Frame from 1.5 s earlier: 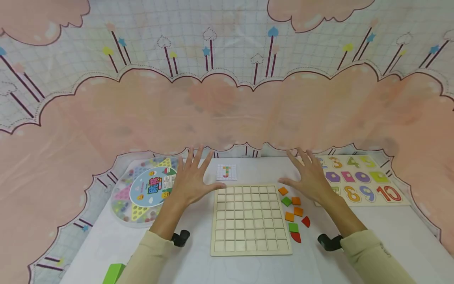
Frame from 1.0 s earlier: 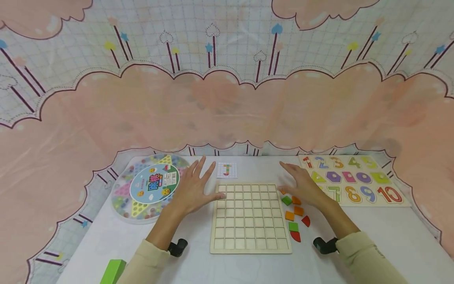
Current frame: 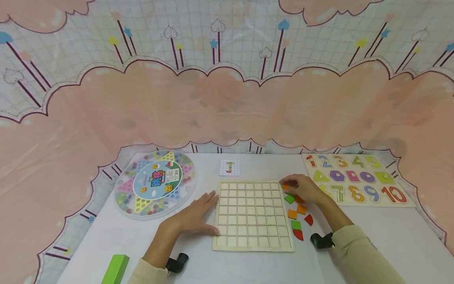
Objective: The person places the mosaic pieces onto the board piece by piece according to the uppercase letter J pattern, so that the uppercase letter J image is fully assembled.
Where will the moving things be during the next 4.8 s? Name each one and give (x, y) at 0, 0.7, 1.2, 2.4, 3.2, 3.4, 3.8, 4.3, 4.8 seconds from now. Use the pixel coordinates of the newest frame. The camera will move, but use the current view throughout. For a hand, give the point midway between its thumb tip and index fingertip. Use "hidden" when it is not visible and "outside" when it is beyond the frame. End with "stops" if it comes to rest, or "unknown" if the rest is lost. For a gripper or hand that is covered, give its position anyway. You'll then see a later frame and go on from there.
orange square tile: (285, 187) (285, 188) (286, 188) (252, 188) (240, 193) stops
right hand: (277, 187) (278, 189) (279, 190) (245, 190) (235, 194) stops

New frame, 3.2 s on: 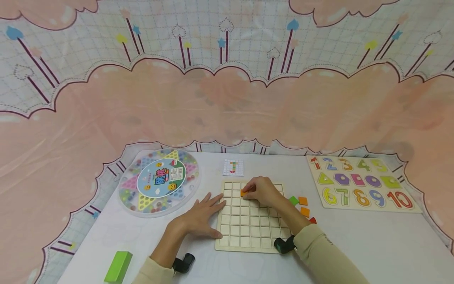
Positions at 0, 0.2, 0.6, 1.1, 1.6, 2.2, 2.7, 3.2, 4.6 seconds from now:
right hand: (238, 195) (238, 196) (238, 195) (239, 196) (239, 195) (261, 186) (281, 191) (283, 199) (285, 201)

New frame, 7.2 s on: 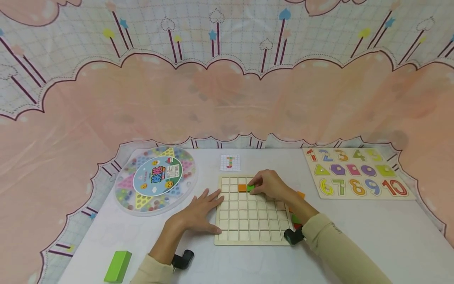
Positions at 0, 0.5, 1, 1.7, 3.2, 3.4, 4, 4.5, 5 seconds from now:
orange square tile: hidden hidden (298, 196) hidden (300, 198) (301, 198) (301, 195) (292, 189) (274, 187)
right hand: (245, 190) (245, 189) (251, 182) (286, 190) (293, 199) (294, 200) (291, 198) (284, 188) (267, 186)

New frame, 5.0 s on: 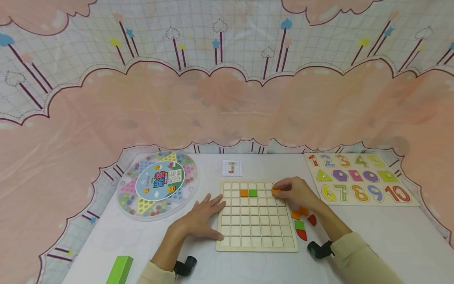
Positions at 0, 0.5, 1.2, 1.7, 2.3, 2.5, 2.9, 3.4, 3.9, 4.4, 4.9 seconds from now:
orange square tile: (276, 192) (263, 193) stops
right hand: (269, 191) (256, 192) (255, 194) (255, 194) (255, 194) (255, 194) (256, 192) (273, 186) (291, 197) (296, 207) (295, 211)

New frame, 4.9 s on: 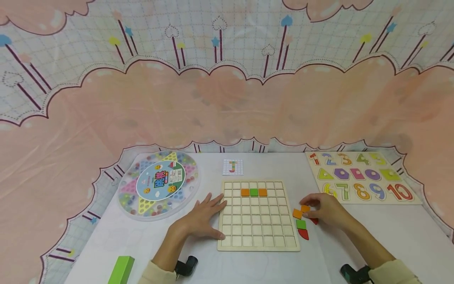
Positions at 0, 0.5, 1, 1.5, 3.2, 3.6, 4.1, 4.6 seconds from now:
orange square tile: (305, 208) (305, 208) (303, 202) (283, 196) (254, 201) stops
right hand: (296, 210) (297, 210) (294, 205) (275, 198) (248, 202) stops

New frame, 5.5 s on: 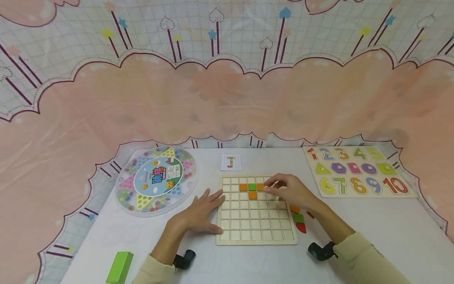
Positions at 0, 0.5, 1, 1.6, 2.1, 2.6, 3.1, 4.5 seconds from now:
green square tile: (299, 218) (299, 218) (299, 218) (298, 218) (297, 217) (297, 218) (296, 218) (261, 204)
right hand: (260, 189) (288, 201) (296, 221) (294, 223) (294, 220) (293, 221) (293, 221) (256, 205)

